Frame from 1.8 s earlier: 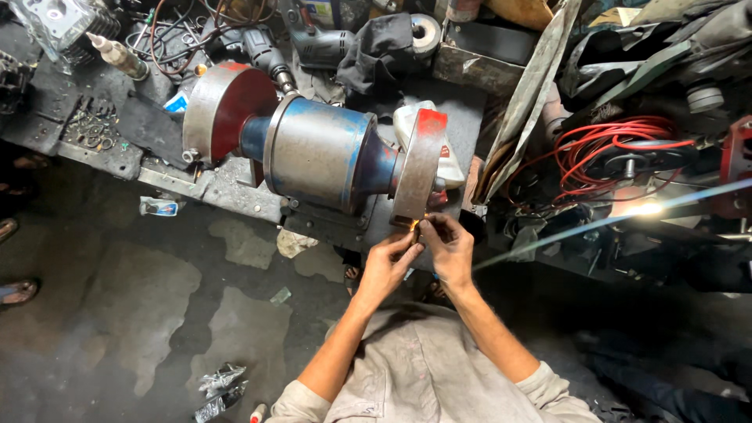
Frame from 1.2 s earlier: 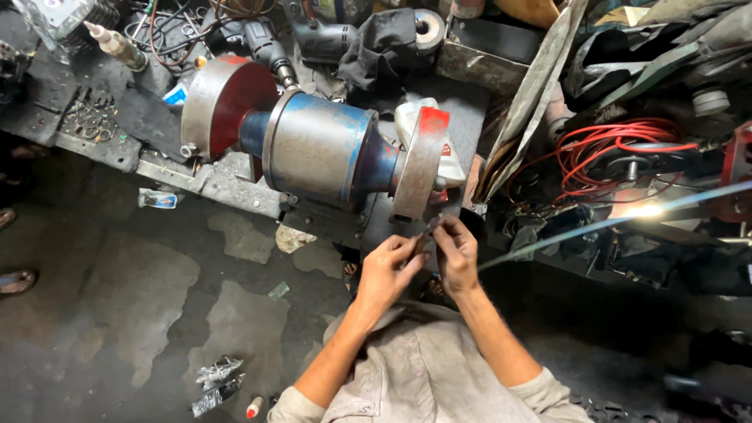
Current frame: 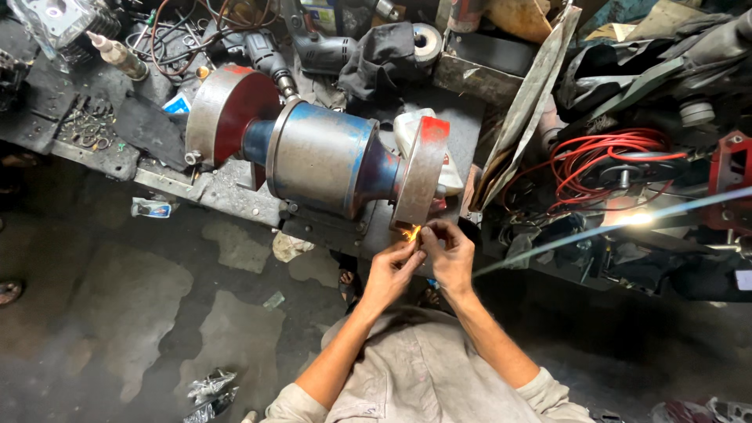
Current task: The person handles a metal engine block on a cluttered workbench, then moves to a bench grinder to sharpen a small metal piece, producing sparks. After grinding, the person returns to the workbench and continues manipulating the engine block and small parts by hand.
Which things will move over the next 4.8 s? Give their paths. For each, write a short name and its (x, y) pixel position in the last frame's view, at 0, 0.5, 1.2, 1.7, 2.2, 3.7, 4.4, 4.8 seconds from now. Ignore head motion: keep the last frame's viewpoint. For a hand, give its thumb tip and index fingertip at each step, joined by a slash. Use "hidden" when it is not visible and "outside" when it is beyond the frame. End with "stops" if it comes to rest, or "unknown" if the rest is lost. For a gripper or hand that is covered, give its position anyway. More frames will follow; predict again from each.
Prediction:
small flat metal scraper blade: (418, 237) (424, 248) (422, 238) (419, 235) (423, 241) (435, 244) (412, 236) (411, 236)
right hand: (426, 232)/(426, 227) (434, 242)/(437, 237) (432, 233)/(431, 229) (429, 229)/(427, 225) (434, 232)/(433, 229) (448, 241)/(441, 233) (420, 238)/(419, 236) (422, 232)/(420, 229)

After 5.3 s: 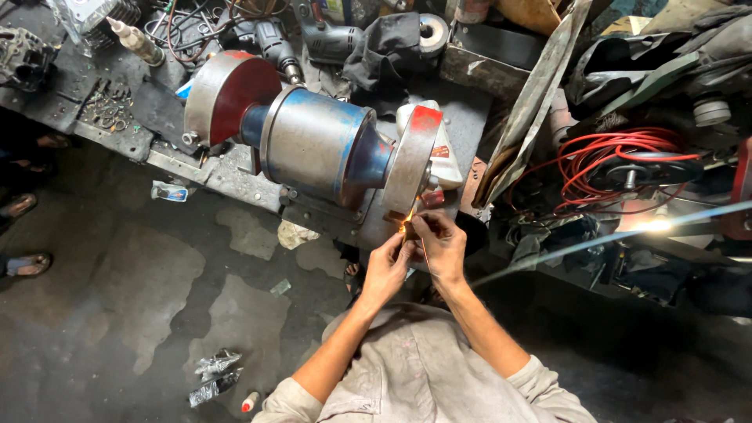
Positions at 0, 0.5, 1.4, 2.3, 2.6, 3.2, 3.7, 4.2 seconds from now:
small flat metal scraper blade: (407, 228) (410, 235) (409, 231) (412, 228) (409, 229) (409, 231) (451, 249) (448, 262)
left hand: (414, 243)/(420, 243) (410, 249)/(412, 241) (414, 247)/(419, 240) (411, 242)/(415, 235) (411, 242)/(417, 236) (416, 244)/(421, 245) (431, 275)/(434, 246) (437, 297)/(430, 268)
right hand: (417, 219)/(416, 218) (420, 230)/(419, 230) (418, 224)/(416, 225) (420, 227)/(420, 225) (418, 224)/(416, 225) (417, 223)/(416, 223) (460, 253)/(454, 249) (454, 258)/(448, 255)

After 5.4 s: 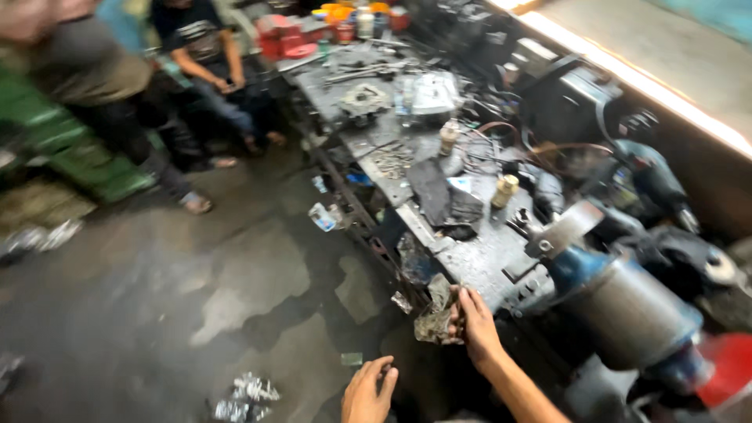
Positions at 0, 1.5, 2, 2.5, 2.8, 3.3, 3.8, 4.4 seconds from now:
small flat metal scraper blade: (458, 315) (543, 104) (435, 95) (384, 110) (366, 104) (379, 102) (384, 102) (386, 101)
left hand: (393, 373)/(389, 358) (341, 177)/(338, 167) (333, 104)/(337, 103) (341, 93)/(345, 82) (349, 107)/(352, 85) stops
right hand: (463, 292)/(451, 292) (542, 102)/(532, 108) (442, 87)/(440, 89) (380, 107)/(383, 111) (367, 104)/(371, 103) (378, 103)/(381, 102) stops

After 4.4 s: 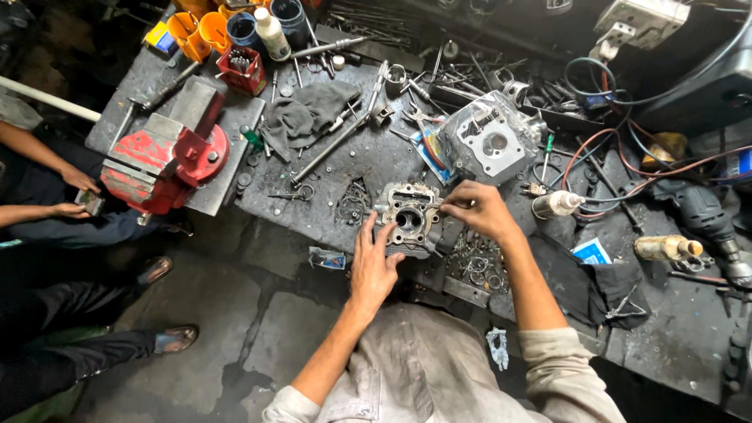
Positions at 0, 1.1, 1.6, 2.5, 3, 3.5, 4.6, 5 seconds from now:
small flat metal scraper blade: (449, 204) (486, 209) (479, 236) (457, 232) (471, 244) (437, 236) (448, 212) (453, 209)
grimy metal engine cylinder head: (409, 219) (410, 216) (406, 216) (379, 219) (416, 212) (412, 210) stops
left hand: (402, 258)/(394, 224) (434, 246)/(390, 200) (419, 259)/(447, 209) (379, 200)/(358, 180) (421, 195)/(405, 169) (411, 193)/(375, 161) stops
right hand: (444, 213)/(444, 206) (488, 213)/(491, 210) (481, 240)/(482, 237) (460, 237)/(462, 230) (461, 241)/(465, 238) (439, 242)/(441, 234) (446, 222)/(445, 215) (447, 217)/(447, 209)

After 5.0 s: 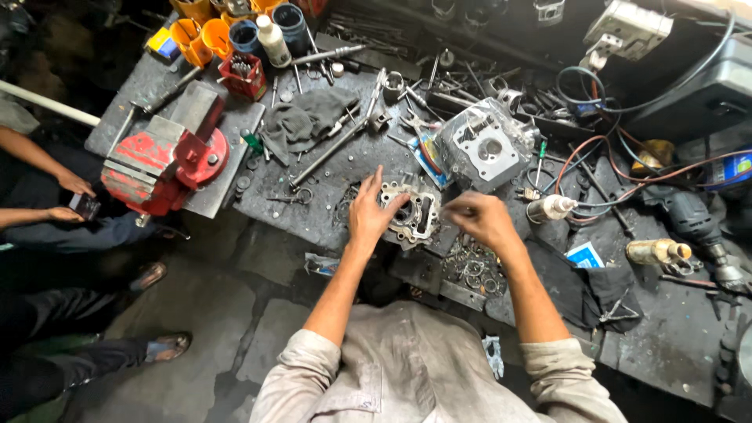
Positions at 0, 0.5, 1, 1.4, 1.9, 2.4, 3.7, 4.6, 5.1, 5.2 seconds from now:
small flat metal scraper blade: (451, 210) (439, 232) (440, 223) (447, 206) (448, 198) (443, 202) (449, 203) (448, 192) (461, 202) (450, 208)
left hand: (408, 196)/(378, 163) (407, 196)/(377, 164) (408, 194)/(377, 163) (408, 195)/(377, 165) (408, 196)/(377, 165) (408, 195)/(377, 166) (410, 194)/(382, 166) (410, 194)/(381, 167) (421, 196)/(396, 151) (425, 195)/(407, 154)
right hand: (445, 218)/(445, 210) (440, 235)/(438, 227) (441, 221)/(441, 213) (448, 207)/(447, 198) (447, 204)/(444, 195) (444, 207)/(443, 199) (448, 208)/(449, 200) (450, 203)/(451, 196) (459, 204)/(465, 197) (447, 216)/(453, 209)

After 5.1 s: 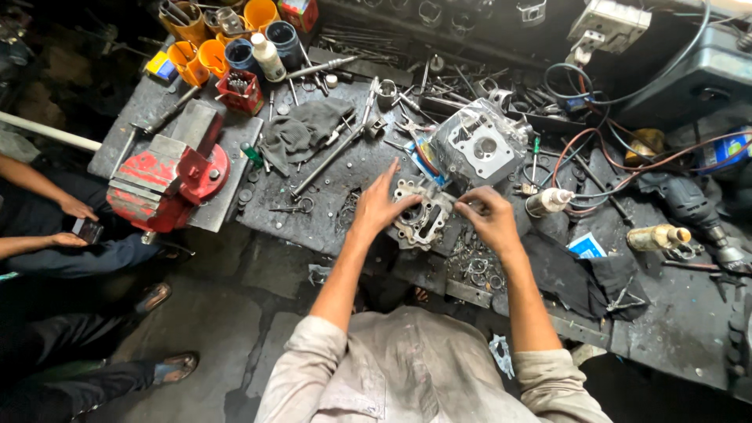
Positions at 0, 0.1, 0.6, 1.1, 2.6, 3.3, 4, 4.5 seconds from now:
small flat metal scraper blade: (459, 203) (449, 209) (435, 230) (446, 206) (438, 219) (445, 210) (443, 202) (447, 203)
left hand: (420, 199)/(393, 157) (424, 198)/(404, 159) (423, 195)/(396, 156) (411, 185)/(395, 160) (414, 181)/(397, 168) (414, 183)/(399, 170) stops
right hand: (457, 205)/(463, 198) (446, 217)/(452, 210) (432, 228)/(435, 221) (439, 221)/(444, 216) (430, 227)/(437, 224) (440, 212)/(445, 205) stops

